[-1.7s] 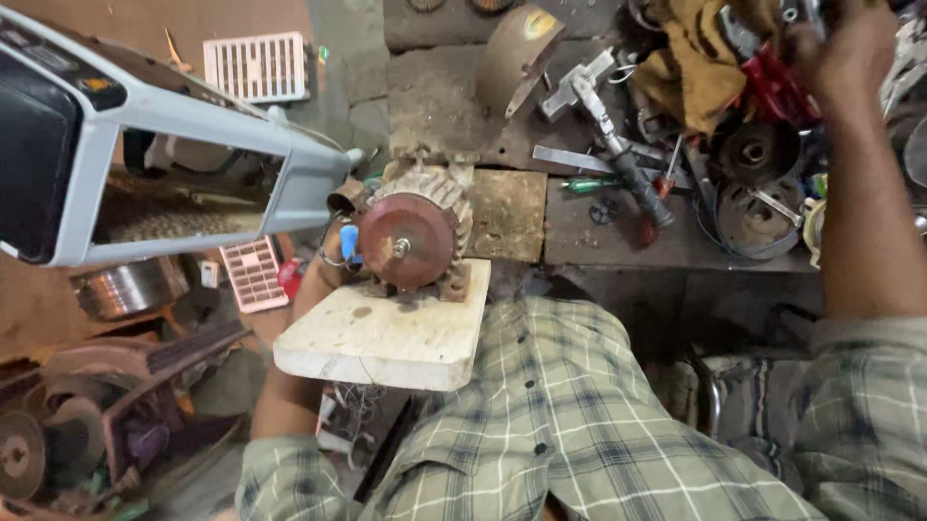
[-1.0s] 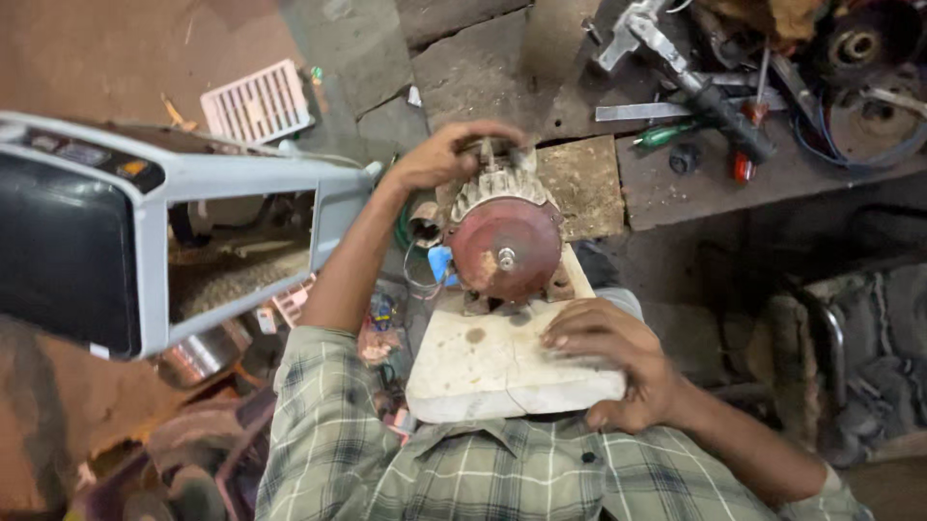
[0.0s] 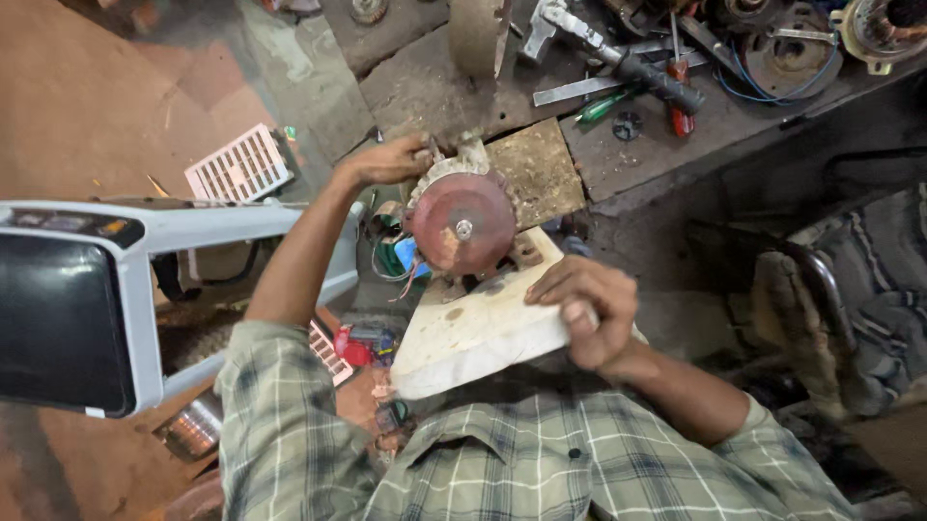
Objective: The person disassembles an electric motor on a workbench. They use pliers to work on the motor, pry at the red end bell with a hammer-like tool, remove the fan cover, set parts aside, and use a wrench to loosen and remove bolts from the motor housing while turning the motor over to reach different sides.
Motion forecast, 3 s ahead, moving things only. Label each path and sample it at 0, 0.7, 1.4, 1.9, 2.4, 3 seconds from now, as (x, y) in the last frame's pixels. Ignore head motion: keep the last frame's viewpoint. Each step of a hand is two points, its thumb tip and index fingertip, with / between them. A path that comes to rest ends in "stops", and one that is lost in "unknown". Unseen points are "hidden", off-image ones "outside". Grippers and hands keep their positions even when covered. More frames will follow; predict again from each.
ribbed electric pump motor on white board: (463, 224) (555, 206) (540, 216) (463, 123) (462, 97) (458, 101)
left hand: (443, 160)/(447, 157) (486, 120)/(478, 145) (402, 169)/(422, 192) (319, 30)/(350, 61) (334, 28)/(361, 49) (368, 52)/(376, 70)
right hand: (573, 293)/(552, 295) (771, 173)/(749, 211) (823, 120)/(797, 180) (658, 110)/(652, 151) (641, 119)/(620, 142) (575, 134)/(575, 129)

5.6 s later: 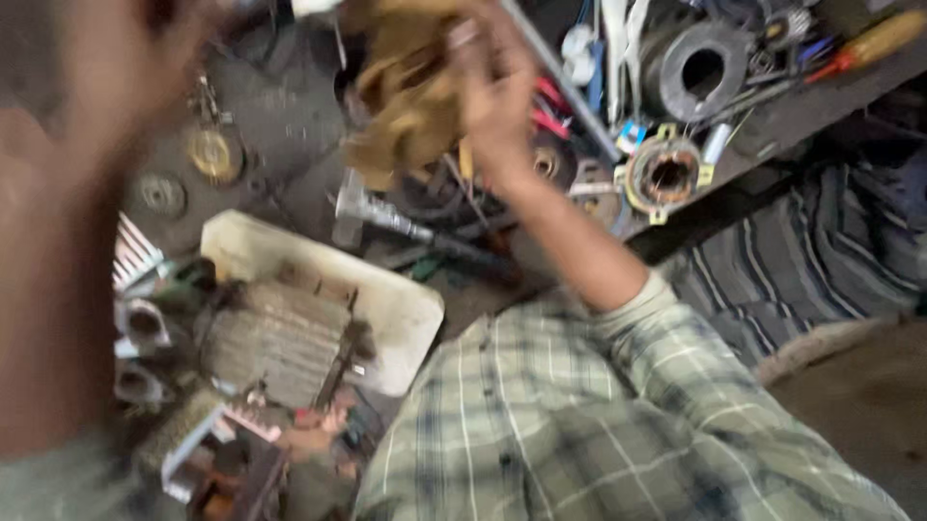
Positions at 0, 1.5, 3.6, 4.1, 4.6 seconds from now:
brown cloth rag: (406, 87) (434, 312) (384, 193) stops
small stator with copper windings: (666, 174) (666, 174) hidden outside outside
dark round cup with brass hub: (545, 164) (545, 164) (453, 153) (450, 165) (489, 215)
thick steel sprocket hub: (698, 72) (698, 72) (698, 72) (663, 67) (671, 60)
left hand: (211, 31)/(215, 16) (464, 306)/(420, 266) (480, 168)/(412, 136) (484, 178)/(406, 155) (523, 222)/(451, 206)
right hand: (451, 54)/(442, 34) (454, 267)/(407, 279) unknown

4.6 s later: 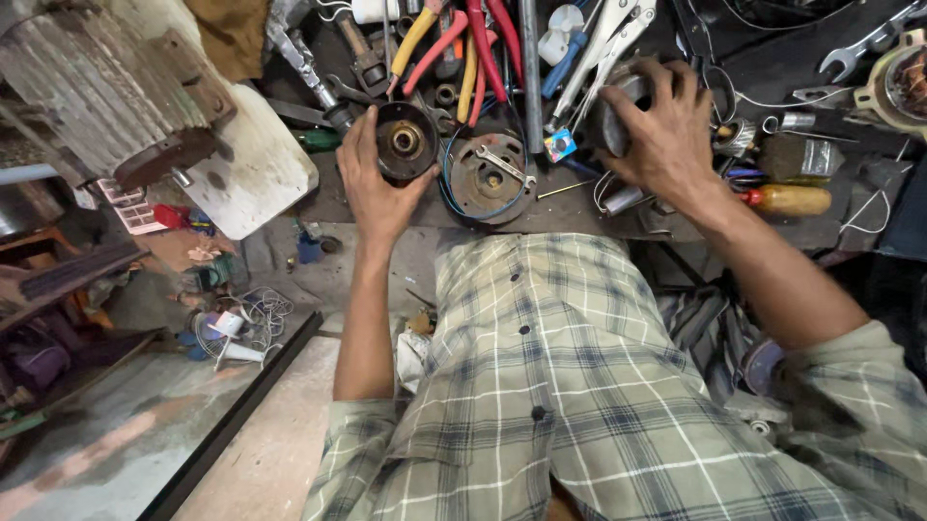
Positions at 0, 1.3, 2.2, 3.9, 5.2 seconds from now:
dark round cup with brass hub: (403, 140) (386, 165) (453, 128) (493, 117) (494, 111)
thick steel sprocket hub: (637, 109) (695, 114) stops
dark metal scissors: (698, 51) (698, 51) (710, 10) (707, 23) (707, 23)
pale teal block: hidden hidden hidden outside (821, 81)
left hand: (435, 171)/(371, 107) (421, 190)/(348, 141) (477, 168)/(433, 94) (504, 122)/(496, 82) (477, 150)/(466, 114)
right hand: (607, 158)/(606, 93) (567, 189)/(553, 180) (671, 99)/(711, 68) outside unknown

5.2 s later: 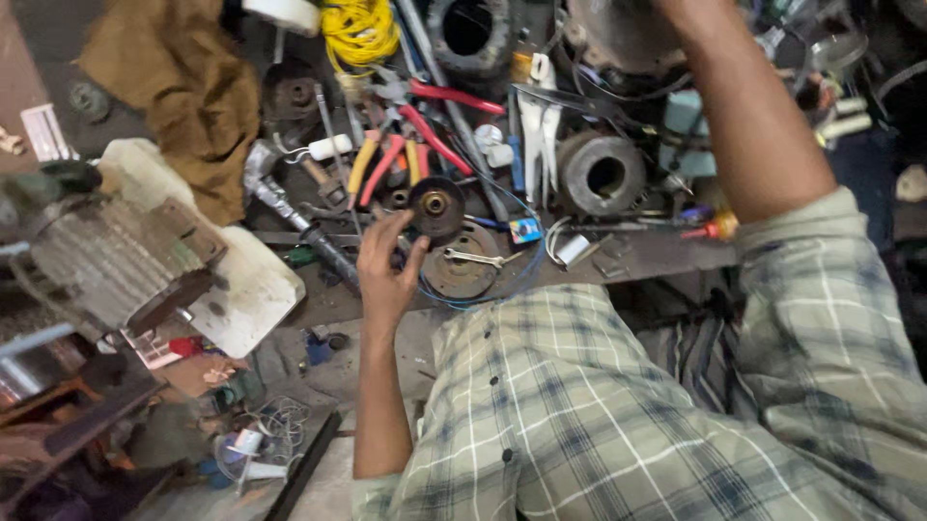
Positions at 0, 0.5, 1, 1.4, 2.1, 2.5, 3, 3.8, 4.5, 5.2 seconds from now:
left hand: (424, 240)/(408, 215) (416, 276)/(397, 256) (348, 314)/(334, 300) (249, 306)/(247, 296) (258, 310)/(258, 294) (267, 313)/(262, 298) (261, 317)/(258, 305) stops

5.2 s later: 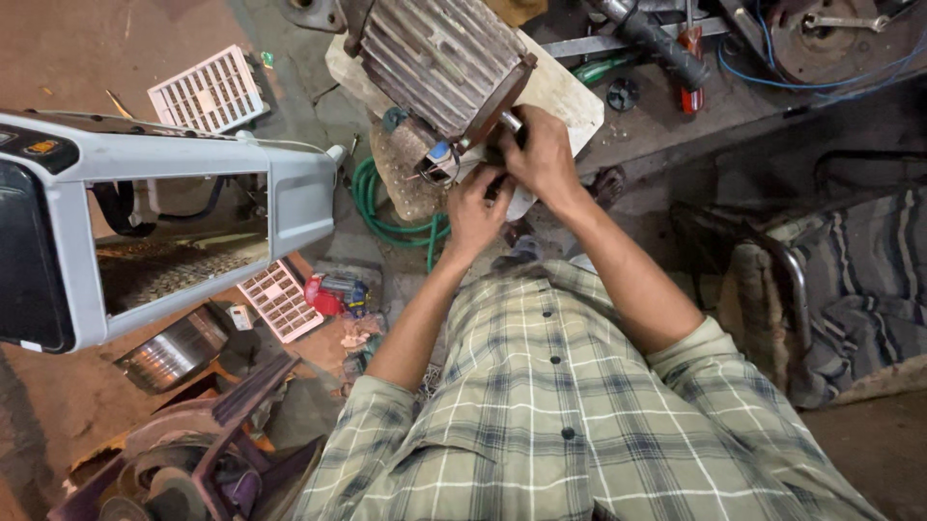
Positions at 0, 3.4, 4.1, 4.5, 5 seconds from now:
left hand: (511, 180)/(507, 172) (509, 171)/(498, 165) (452, 70)/(413, 29) (457, 76)/(417, 32) (458, 78)/(414, 32)

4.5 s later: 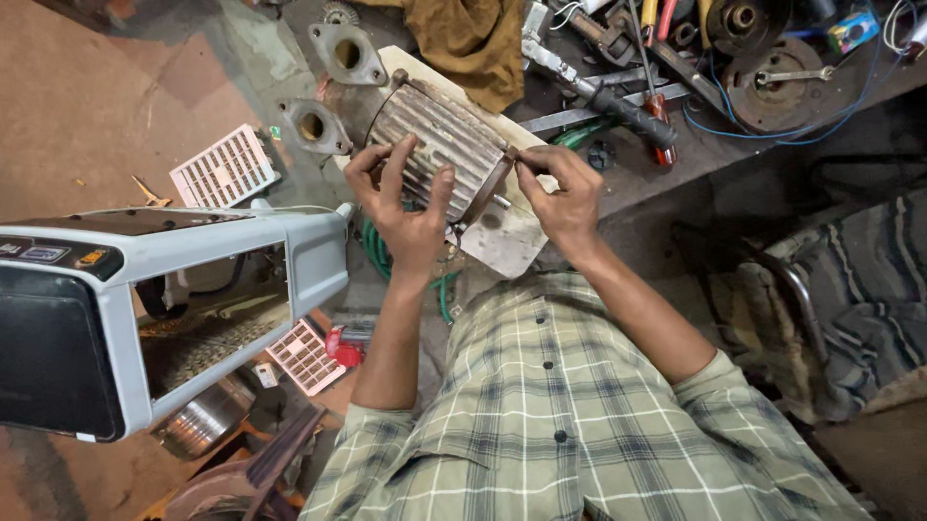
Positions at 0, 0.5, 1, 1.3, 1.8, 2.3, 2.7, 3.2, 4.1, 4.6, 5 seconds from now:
left hand: (451, 171)/(413, 142) (452, 173)/(411, 142) (450, 170)/(414, 142) (451, 170)/(413, 140) (451, 168)/(414, 138) (449, 167)/(413, 138) (445, 169)/(410, 139) (435, 172)/(404, 142) (427, 235)/(405, 226) (481, 227)/(478, 217) (501, 231)/(508, 221)
right hand: (522, 165)/(525, 155) (521, 164)/(525, 158) (519, 166)/(524, 156) (518, 165)/(524, 155) (519, 164)/(527, 162) (517, 169)/(527, 163) (516, 149)/(512, 177) (507, 162)/(508, 184) unknown

